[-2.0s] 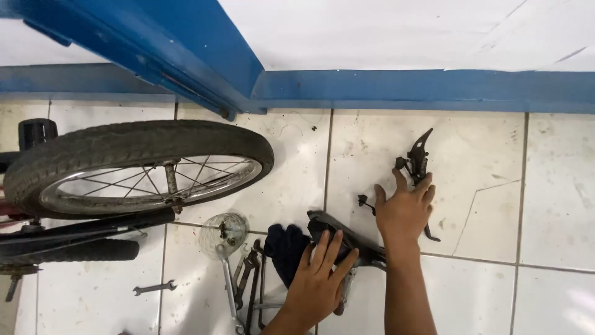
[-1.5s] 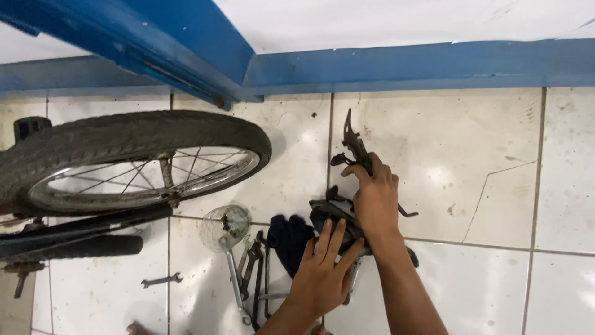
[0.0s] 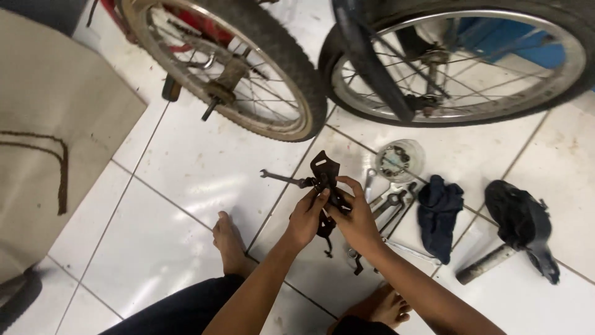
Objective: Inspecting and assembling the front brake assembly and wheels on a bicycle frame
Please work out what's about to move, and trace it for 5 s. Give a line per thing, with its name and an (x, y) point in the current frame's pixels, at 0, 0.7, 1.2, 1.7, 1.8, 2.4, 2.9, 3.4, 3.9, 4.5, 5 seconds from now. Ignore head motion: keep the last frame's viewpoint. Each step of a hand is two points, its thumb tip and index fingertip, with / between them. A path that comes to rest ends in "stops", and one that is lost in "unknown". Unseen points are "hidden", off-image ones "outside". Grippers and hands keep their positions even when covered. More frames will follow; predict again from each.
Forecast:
black brake caliper: (321, 205) (301, 199) (304, 195) (311, 194) (312, 191) (321, 181) (320, 185) (302, 181) (253, 158) (258, 147) (308, 171)
black kickstand with mounting plate: (335, 195) (339, 195) (344, 189) (340, 186) (339, 182) (346, 203) stops
left hand: (328, 188)/(319, 189) (320, 207)/(315, 200) (322, 198)/(310, 186) (324, 198)/(324, 193) (326, 189)/(324, 187) (318, 167)/(332, 169) (313, 175)/(334, 172) (288, 175)/(292, 173) (234, 144)/(243, 150) (232, 141)/(248, 159) (290, 171)/(293, 177)
right hand: (331, 207)/(336, 181) (333, 199)/(342, 183) (336, 195)/(348, 176) (339, 200)/(347, 169) (341, 199)/(341, 170) (346, 184)/(342, 172) (351, 179)/(345, 165) (325, 165)/(315, 146) (288, 149)/(293, 133) (295, 139)/(293, 120) (332, 155)/(331, 137)

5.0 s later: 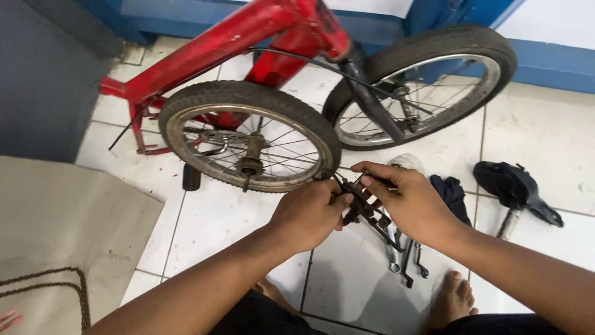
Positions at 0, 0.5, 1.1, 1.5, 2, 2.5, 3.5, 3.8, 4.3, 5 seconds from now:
black brake caliper: (354, 196) (374, 187) (360, 188) (323, 203) (291, 211) (264, 205) (311, 199) (298, 195) (341, 211) (387, 195)
left hand: (344, 199)/(341, 206) (364, 188)/(362, 194) (343, 196)/(352, 200) (283, 230)/(280, 234) (254, 231)/(260, 227) (266, 228)/(231, 163) (293, 204)/(290, 191) (295, 202)/(288, 189) (326, 187)/(335, 197) (373, 169)/(373, 180)
right hand: (369, 179)/(360, 167) (390, 172)/(376, 158) (375, 149)/(345, 148) (357, 136)/(304, 170) (323, 129)/(281, 181) (260, 137)/(242, 183) (318, 140)/(303, 179) (328, 132)/(290, 183) (362, 215)/(350, 198) (399, 200)/(382, 181)

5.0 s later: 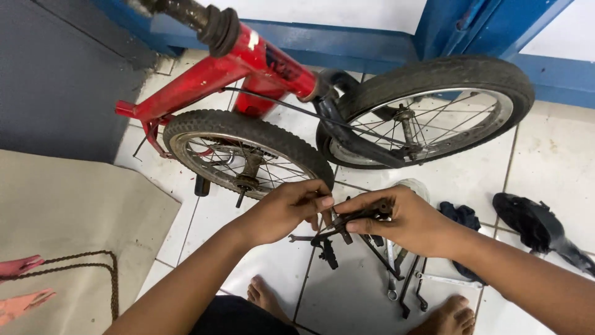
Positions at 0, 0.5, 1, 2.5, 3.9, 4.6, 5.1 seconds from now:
black brake caliper: (342, 224) (364, 239) (371, 247) (354, 103) (365, 86) (345, 87) (346, 83)
left hand: (328, 200)/(333, 207) (343, 203)/(347, 239) (338, 212)/(351, 249) (323, 99)/(333, 155) (308, 145)/(314, 159) (311, 115)/(319, 118) (311, 111)/(321, 112)
right hand: (351, 230)/(341, 210) (378, 239)/(357, 226) (378, 236)/(360, 197) (354, 129)/(355, 119) (363, 98)/(355, 124) (341, 107)/(336, 111) (340, 111)/(360, 79)

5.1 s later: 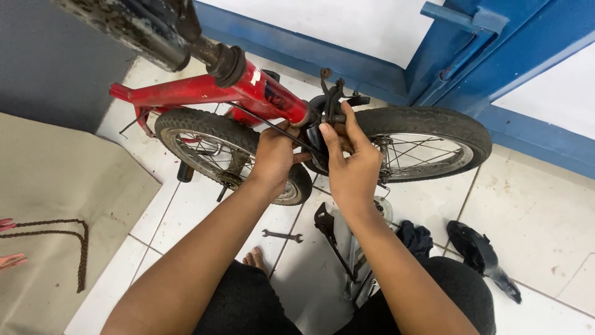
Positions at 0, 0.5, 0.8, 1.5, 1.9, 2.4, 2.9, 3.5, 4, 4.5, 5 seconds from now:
black brake caliper: (333, 104) (331, 111) (332, 114) (329, 115) (335, 116) (350, 118) (332, 114) (357, 110) (417, 111) (365, 201) (307, 196)
left hand: (301, 121)/(310, 122) (296, 124)/(304, 122) (294, 126)/(301, 124) (291, 127)/(298, 130) (292, 143)/(302, 144) (294, 146)/(302, 145) (297, 129)/(306, 128) (304, 134)/(314, 137) (320, 175)/(314, 187) (300, 176)/(295, 191) (272, 222)/(256, 240)
right hand: (324, 127)/(345, 103) (337, 122)/(336, 109) (341, 126)/(338, 110) (326, 140)/(348, 108) (328, 138)/(351, 112) (343, 135)/(364, 112) (337, 129)/(345, 108) (359, 124)/(365, 108) (421, 139)/(425, 112) (386, 209)/(363, 186) (320, 194)/(310, 186)

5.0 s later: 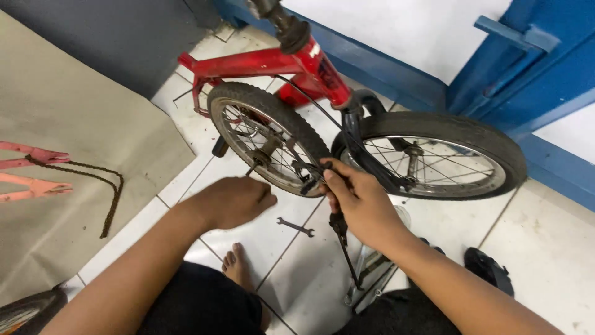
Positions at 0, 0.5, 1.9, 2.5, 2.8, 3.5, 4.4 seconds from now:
black brake caliper: (314, 174) (258, 173) (171, 109) (160, 95) (163, 93) (179, 104) (146, 65)
left hand: (276, 193)/(257, 210) (247, 206)/(234, 207) (160, 102)/(152, 115) (158, 98)/(143, 110) (161, 104)/(147, 109) (162, 133)/(153, 124) (149, 61)/(131, 72)
right hand: (328, 173)/(320, 166) (271, 167)/(266, 161) (193, 108)/(197, 102) (179, 103)/(179, 82) (170, 103)/(175, 92) (191, 101)/(189, 106) (172, 109)/(178, 104)

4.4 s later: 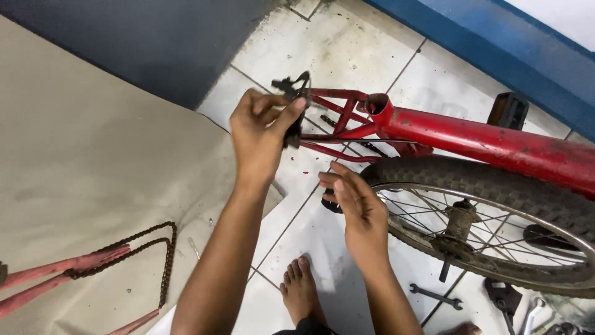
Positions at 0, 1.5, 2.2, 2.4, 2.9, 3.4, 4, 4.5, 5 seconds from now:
black brake caliper: (294, 107) (329, 127) (334, 123) (332, 126) (335, 122) (335, 118) (335, 109) (341, 96) (344, 110)
left hand: (301, 101)/(265, 117) (281, 103)/(271, 117) (304, 124)/(290, 135) (335, 112)/(310, 122) (347, 120)/(321, 119) (340, 123)/(311, 128) (342, 116)/(311, 129) (340, 106)/(312, 118) (358, 111)/(327, 120)
right hand: (338, 184)/(332, 166) (357, 147)/(354, 141) (356, 145)/(355, 137) (354, 143)/(353, 134) (347, 147)/(345, 134) (341, 148)/(346, 131) (344, 151)/(348, 138) (349, 143)/(342, 150) (345, 152)/(354, 133)

